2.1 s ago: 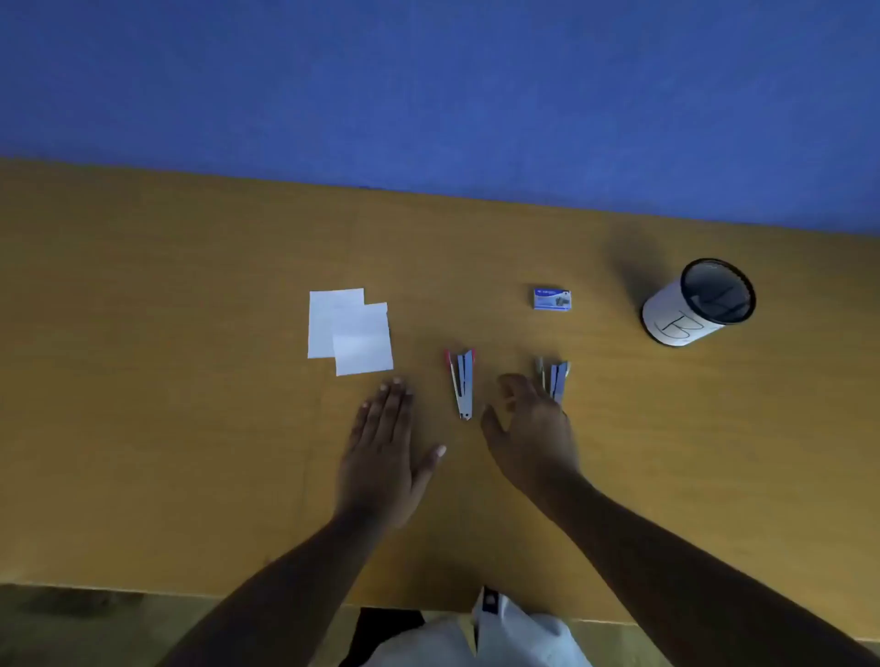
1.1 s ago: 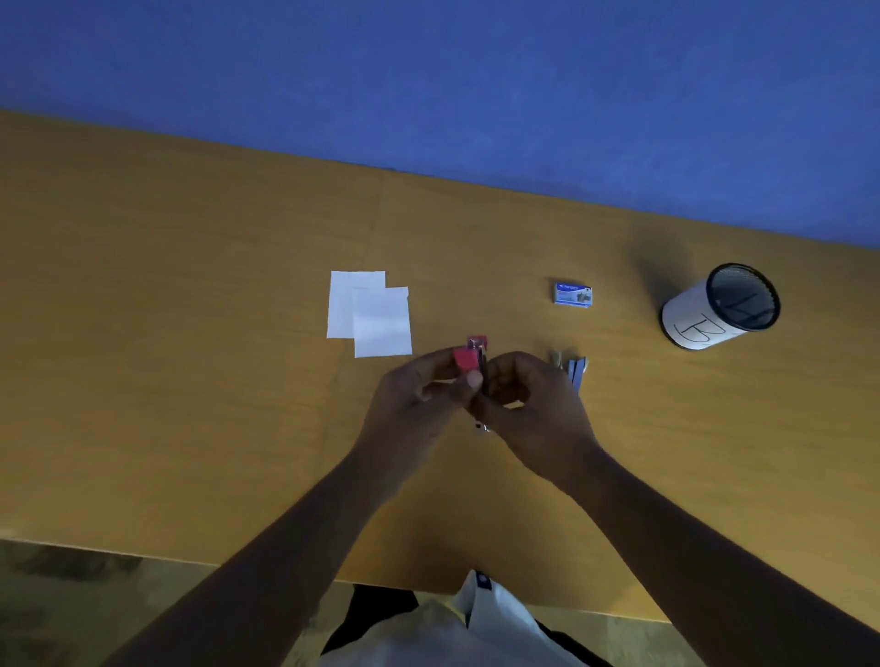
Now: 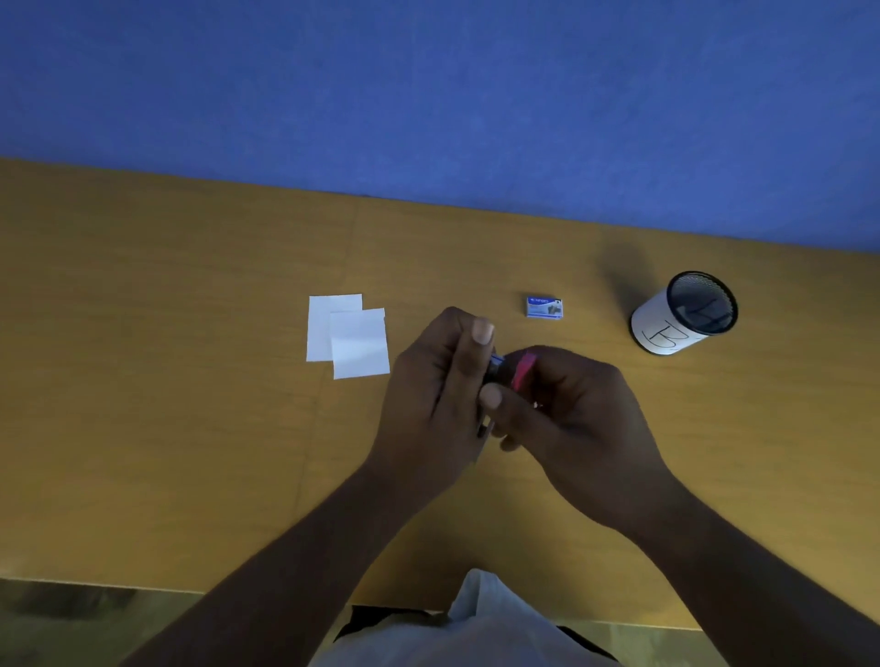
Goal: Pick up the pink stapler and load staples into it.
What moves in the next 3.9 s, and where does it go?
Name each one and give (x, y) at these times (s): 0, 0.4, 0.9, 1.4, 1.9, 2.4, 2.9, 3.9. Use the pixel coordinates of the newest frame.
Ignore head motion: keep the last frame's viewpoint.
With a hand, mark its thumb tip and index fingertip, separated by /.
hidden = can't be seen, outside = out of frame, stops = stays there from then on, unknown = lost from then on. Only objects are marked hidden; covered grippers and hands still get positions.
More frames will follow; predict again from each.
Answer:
pink stapler: (503, 378) (496, 374) (486, 353) (487, 361) (469, 344) (448, 413) (484, 427) (477, 443)
left hand: (481, 322)/(491, 367) (504, 335)/(481, 370) (489, 315)/(459, 358) (493, 334)/(465, 366) (361, 309)/(378, 331) (474, 351)/(500, 413) (509, 350)/(527, 419) (513, 345)/(503, 430)
right hand: (488, 387)/(484, 397) (503, 367)/(490, 361) (506, 336)/(481, 372) (501, 349)/(477, 385) (576, 317)/(543, 330) (553, 329)/(506, 354) (564, 312)/(516, 352) (552, 342)/(534, 329)

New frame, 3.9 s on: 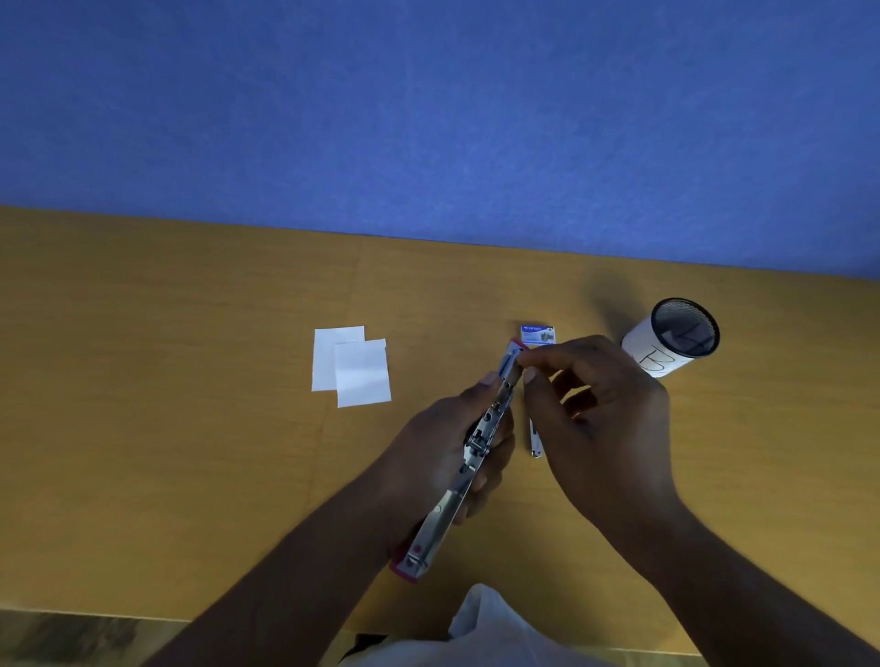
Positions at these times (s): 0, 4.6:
pink stapler: (467, 461) (465, 427)
left hand: (499, 371)/(492, 448) (488, 330)/(496, 410)
right hand: (534, 367)/(517, 356) (517, 376)/(515, 362)

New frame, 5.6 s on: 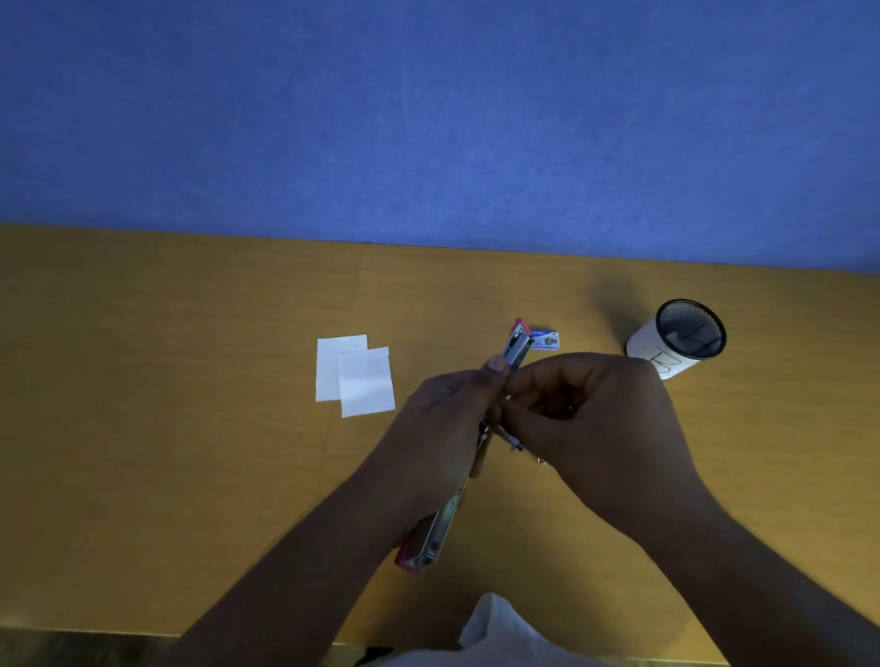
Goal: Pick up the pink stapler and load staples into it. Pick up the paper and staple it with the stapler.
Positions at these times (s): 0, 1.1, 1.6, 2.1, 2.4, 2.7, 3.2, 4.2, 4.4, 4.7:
pink stapler: (476, 446) hidden hidden (463, 447) (452, 442) (450, 430) (441, 448) (436, 437) stops
small blue staple box: (545, 340) (545, 340) (545, 340) (545, 340) (545, 340) (545, 340) (545, 340) (538, 338) (537, 336) (495, 353)
right hand: (491, 407)/(494, 399) (723, 315)/(704, 309) (715, 299)/(699, 299) (522, 373)/(496, 367) (509, 385)/(501, 380) (507, 401)/(499, 395) (490, 457)/(481, 436) (548, 352)/(542, 323) (543, 347)/(540, 325) (498, 372)/(494, 344)

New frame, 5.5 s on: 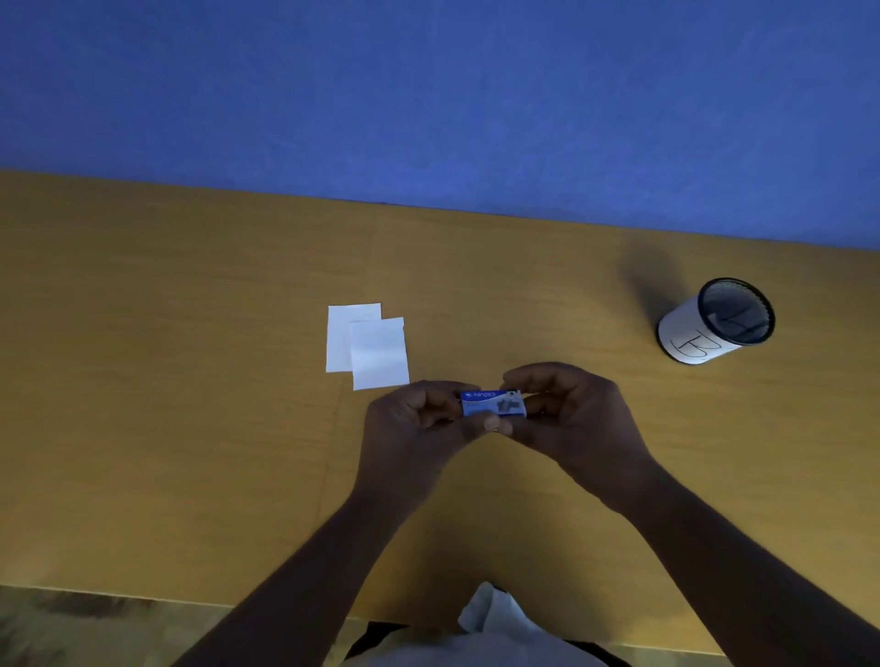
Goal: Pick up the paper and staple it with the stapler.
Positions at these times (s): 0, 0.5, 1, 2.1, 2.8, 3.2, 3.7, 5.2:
small blue staple box: (492, 403) (472, 423) (465, 421) (466, 420) (483, 424) (493, 423) (496, 404) (545, 318)
left hand: (493, 417)/(474, 409) (505, 446)/(477, 381) (496, 441)/(487, 397) (504, 433)/(486, 390) (517, 443)/(511, 399) (528, 436)/(521, 398) (515, 428)/(521, 383) (427, 402)/(414, 378)
right hand: (498, 429)/(507, 381) (498, 447)/(498, 408) (516, 425)/(516, 405) (554, 386)/(567, 390) (541, 413)/(517, 411) (534, 413)/(513, 416) (541, 396)/(506, 413) (539, 449)/(533, 440)

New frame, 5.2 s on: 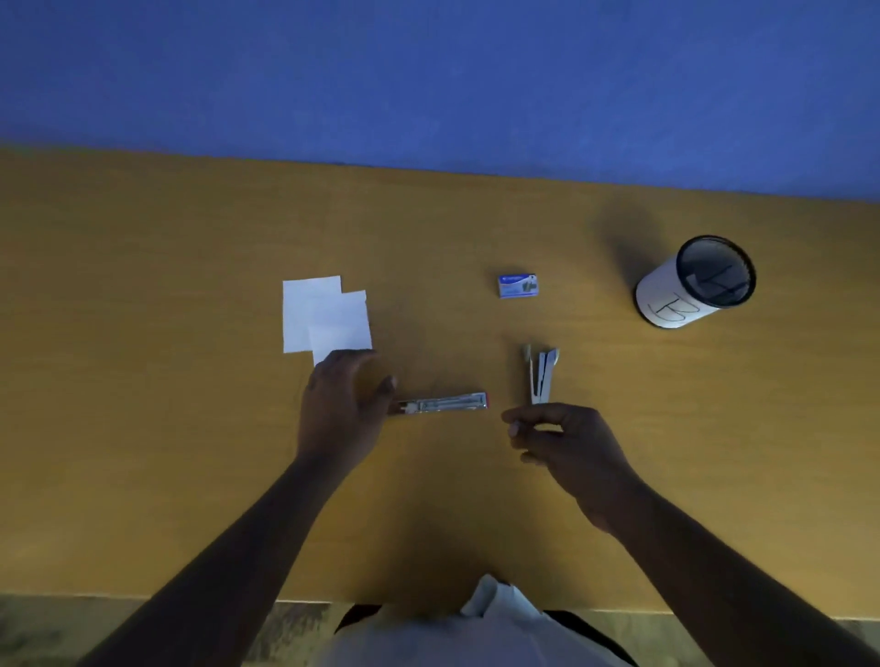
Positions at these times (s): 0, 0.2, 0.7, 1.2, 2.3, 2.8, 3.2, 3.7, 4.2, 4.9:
strip of staples: hidden hidden (504, 400) (494, 411) (462, 404) (459, 404) hidden hidden hidden hidden
left hand: (391, 381)/(377, 356) (406, 409)/(385, 379) (422, 419)/(419, 385) (418, 417)/(419, 393) (421, 417)/(420, 393) (422, 416)/(418, 392) (421, 414)/(419, 391) (423, 415)/(420, 392) (414, 419)/(407, 396) (408, 425)/(417, 380)
right hand: (508, 427)/(501, 418) (478, 419)/(474, 413) (471, 407)/(470, 397) (470, 428)/(471, 422) (446, 403)/(443, 401) (448, 403)/(440, 398) (443, 407)/(438, 403) (487, 416)/(474, 405) (485, 405)/(480, 398) (483, 406)/(475, 396)

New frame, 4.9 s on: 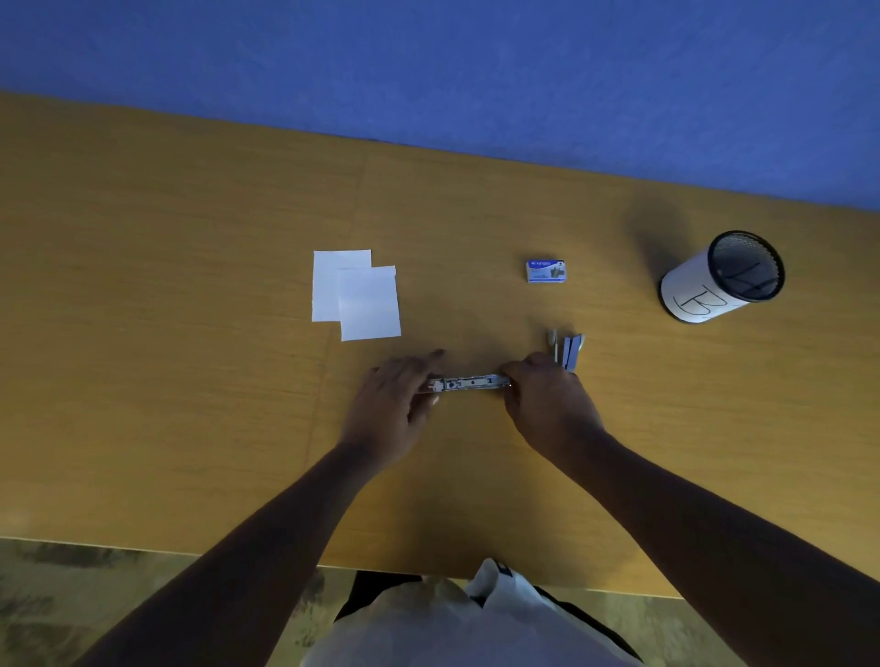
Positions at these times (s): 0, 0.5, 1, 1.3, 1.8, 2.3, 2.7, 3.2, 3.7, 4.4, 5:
pink stapler: (454, 384) (441, 387) (492, 371) (516, 364) (519, 381) (521, 380) (528, 368) (521, 385) (521, 387) (553, 378) (577, 357)
white paper slip: (369, 303) (369, 303) (369, 303) (369, 303) (369, 303) (369, 303) (369, 303) (373, 301) (377, 301) (386, 287) (481, 347)
white paper slip: (334, 279) (334, 279) (334, 279) (334, 279) (334, 279) (334, 279) (334, 279) (334, 279) (340, 260) (353, 272) (348, 293)
left hand: (433, 399)/(445, 354) (393, 390)/(391, 371) (483, 382)/(473, 327) (512, 373)/(473, 323) (522, 398)/(502, 352) (514, 400)/(496, 358) (452, 393)/(431, 333) (376, 319)/(357, 271) (376, 318)/(353, 264) (398, 315)/(366, 257) (472, 345)/(476, 331)
right hand: (509, 385)/(500, 375) (502, 409)/(503, 393) (501, 375)/(515, 323) (491, 397)/(513, 321) (498, 413)/(510, 343) (497, 401)/(494, 360) (507, 395)/(521, 353) (503, 408)/(514, 372) (504, 414)/(514, 378) (510, 399)/(519, 368) (516, 363)/(523, 373)

